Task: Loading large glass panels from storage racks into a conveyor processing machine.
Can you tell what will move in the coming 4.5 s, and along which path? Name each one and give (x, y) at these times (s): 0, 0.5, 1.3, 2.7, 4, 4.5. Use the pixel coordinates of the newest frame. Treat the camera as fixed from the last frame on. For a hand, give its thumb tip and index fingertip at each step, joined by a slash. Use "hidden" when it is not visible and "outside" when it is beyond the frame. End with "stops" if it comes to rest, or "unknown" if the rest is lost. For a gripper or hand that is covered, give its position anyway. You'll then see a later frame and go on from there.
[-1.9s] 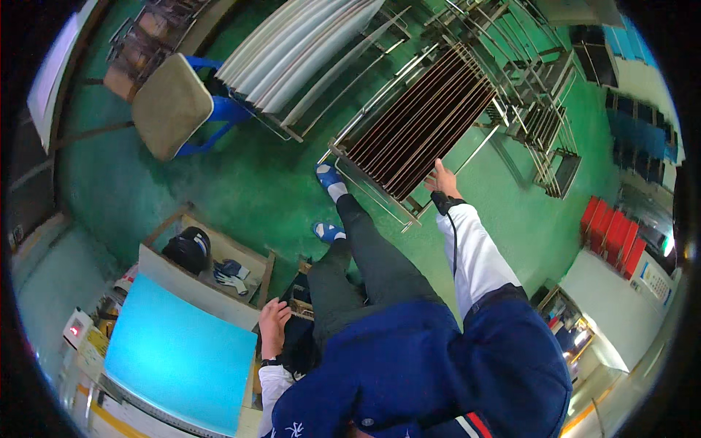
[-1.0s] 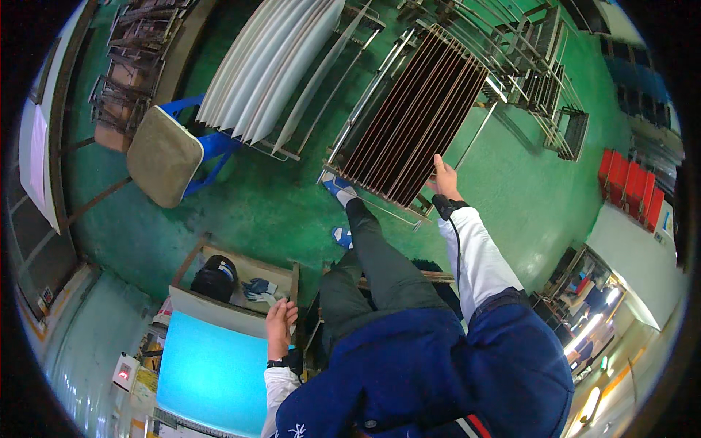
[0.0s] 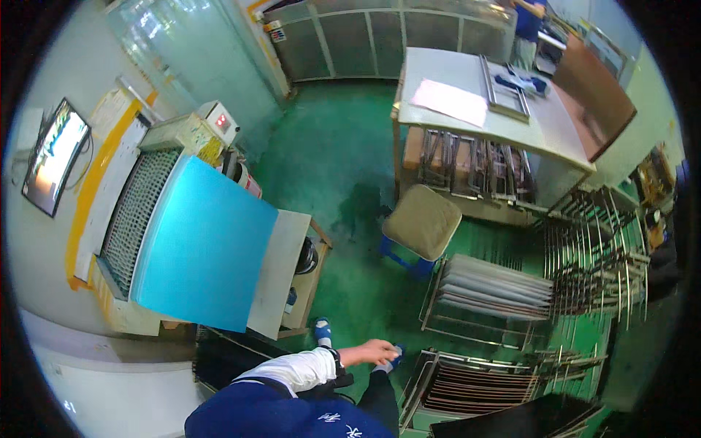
black copper-edged panel: (515, 422) (313, 228) (165, 249) (133, 247) hidden hidden
black copper-edged panel: hidden hidden (165, 193) (150, 185) hidden hidden
left hand: (395, 354)/(394, 354) (284, 311)/(291, 310) (156, 311)/(162, 314) (138, 260)/(127, 263) (290, 380)/(294, 380) (407, 405)/(412, 400)
right hand: outside (363, 265)/(373, 263) (159, 195)/(162, 200) (157, 193)/(151, 184) (167, 281)/(164, 285) (273, 366)/(275, 368)

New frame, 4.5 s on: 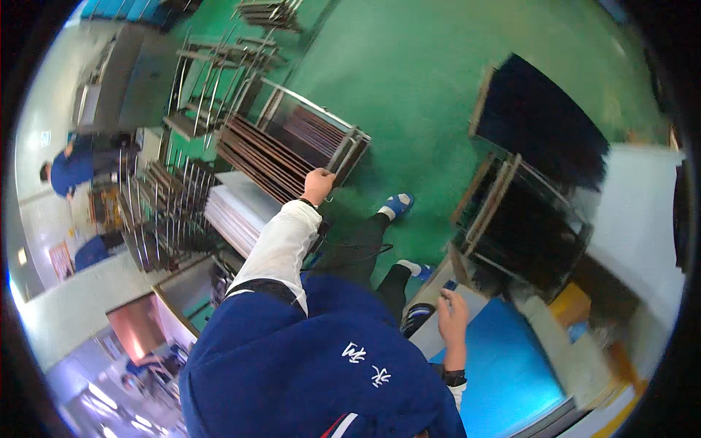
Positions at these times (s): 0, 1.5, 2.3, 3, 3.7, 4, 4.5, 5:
black copper-edged panel: hidden (250, 184) (273, 70) outside (531, 431) (532, 424) (528, 437) (538, 435)
black copper-edged panel: hidden (253, 181) (340, 96) outside outside outside outside outside
left hand: (333, 176)/(329, 177) (260, 188)/(261, 194) (290, 146)/(280, 166) outside/(487, 434) (505, 408)/(504, 407) (520, 410)/(517, 408) (543, 417)/(540, 414) (561, 414)/(560, 409)
right hand: (445, 302)/(447, 294) (432, 233)/(434, 229) (440, 280)/(447, 268) outside outside/(461, 437) outside outside outside

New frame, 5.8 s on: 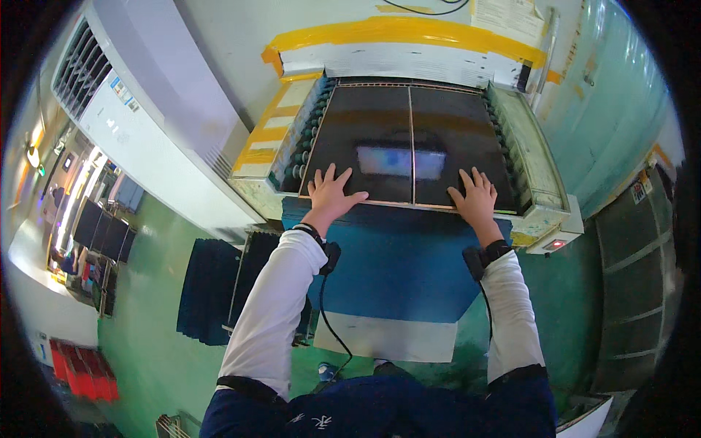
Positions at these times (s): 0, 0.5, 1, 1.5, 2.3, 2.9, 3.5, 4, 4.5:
black copper-edged panel: (363, 140) (376, 136) hidden hidden hidden hidden hidden (374, 95) (374, 95)
black copper-edged panel: (458, 145) (467, 150) hidden hidden hidden hidden hidden (453, 101) (453, 101)
black copper-edged panel: hidden hidden hidden hidden outside outside outside (265, 337) (380, 263)
black copper-edged panel: hidden hidden hidden hidden outside outside (192, 433) (233, 315) (449, 255)
left hand: (364, 196)/(348, 169) (371, 195)/(354, 170) (264, 348)/(264, 349) outside outside outside outside (294, 403)/(300, 396) (330, 332)/(335, 323)
right hand: (452, 192)/(464, 172) (460, 182)/(470, 166) (333, 239)/(332, 228) (238, 423)/(236, 418) outside outside outside/(222, 435) (317, 372)/(329, 372) (440, 290)/(436, 289)

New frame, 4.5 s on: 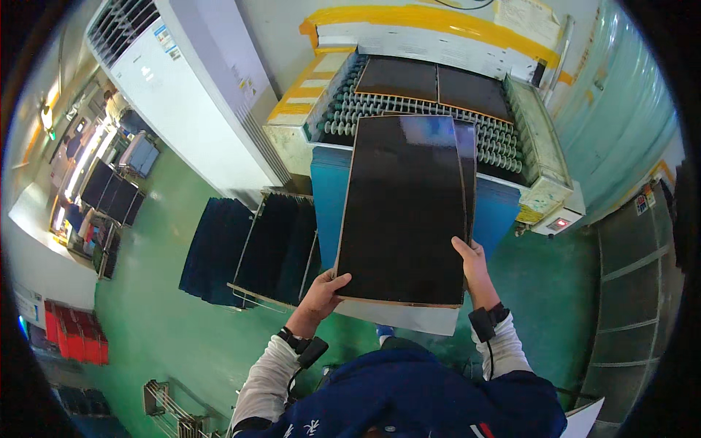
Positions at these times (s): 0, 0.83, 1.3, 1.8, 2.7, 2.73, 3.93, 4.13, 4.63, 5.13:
black copper-edged panel: (402, 210) (389, 166) (387, 154) (383, 143) (384, 132) (383, 132) (361, 125) (361, 125) hidden hidden
black copper-edged panel: (468, 197) (478, 187) (476, 174) (476, 161) (476, 149) (475, 148) (462, 133) (462, 133) hidden hidden
left hand: (347, 275)/(352, 269) (318, 215)/(322, 213) (315, 211)/(317, 208) (310, 191)/(313, 188) (316, 178)/(317, 176) (316, 177)/(317, 175) (277, 380)/(279, 379) (280, 407)/(283, 410) outside outside
right hand: (455, 240)/(451, 241) (510, 214)/(494, 216) (506, 240)/(498, 234) (518, 223)/(511, 219) (519, 210)/(511, 204) (519, 210)/(511, 204) (373, 255)/(369, 262) (330, 282)/(329, 289) (242, 388)/(251, 385) (258, 428)/(257, 418)

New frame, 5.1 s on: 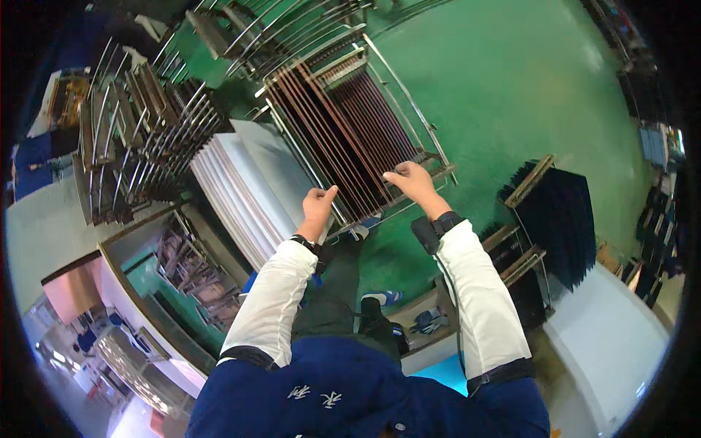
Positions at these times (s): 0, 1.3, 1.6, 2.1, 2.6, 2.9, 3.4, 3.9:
black copper-edged panel: hidden (346, 126) (351, 124) (364, 120) (361, 120) (368, 116) (364, 120) (358, 122)
white sheet: (274, 170) (274, 170) (274, 170) (284, 184) (270, 185) (269, 181) (265, 179) (267, 169)
left hand: (335, 187)/(328, 194) (347, 182)/(337, 194) (318, 193)/(306, 199) (321, 199)/(301, 202) (298, 212)/(278, 214) (290, 222)/(270, 226) (296, 223)/(275, 223) (305, 222)/(282, 220)
right hand: (387, 176)/(399, 170) (372, 156)/(383, 158) (389, 156)/(400, 159) (400, 142)/(418, 148) (398, 142)/(416, 150) (406, 142)/(424, 150) (400, 145)/(417, 154) (396, 147)/(415, 149)

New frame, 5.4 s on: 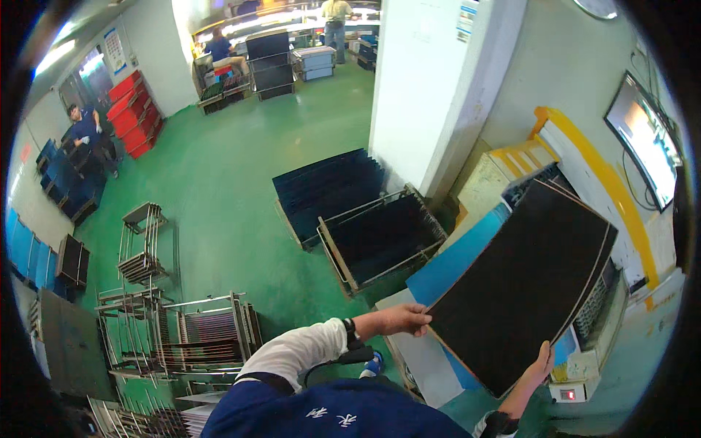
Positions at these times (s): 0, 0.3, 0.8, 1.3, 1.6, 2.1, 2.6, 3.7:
black copper-edged panel: (520, 285) (518, 303) (524, 273) (531, 237) (539, 227) (543, 224) (548, 218) (548, 218)
black copper-edged panel: (595, 274) (579, 303) (561, 320) (571, 305) (580, 293) (583, 285) (590, 284) (586, 273)
left hand: (429, 318)/(425, 324) (457, 308)/(453, 313) (471, 269)/(469, 272) (483, 236)/(482, 235) (498, 225)/(497, 219) (506, 218)/(497, 208) (462, 258)/(457, 251) (323, 328)/(324, 331)
right hand: (546, 342)/(545, 341) (546, 344)/(544, 342) (567, 345)/(557, 337) (553, 362)/(550, 364) (566, 354)/(562, 355) (571, 346)/(565, 347) (553, 261)/(561, 252) (560, 261)/(567, 256)

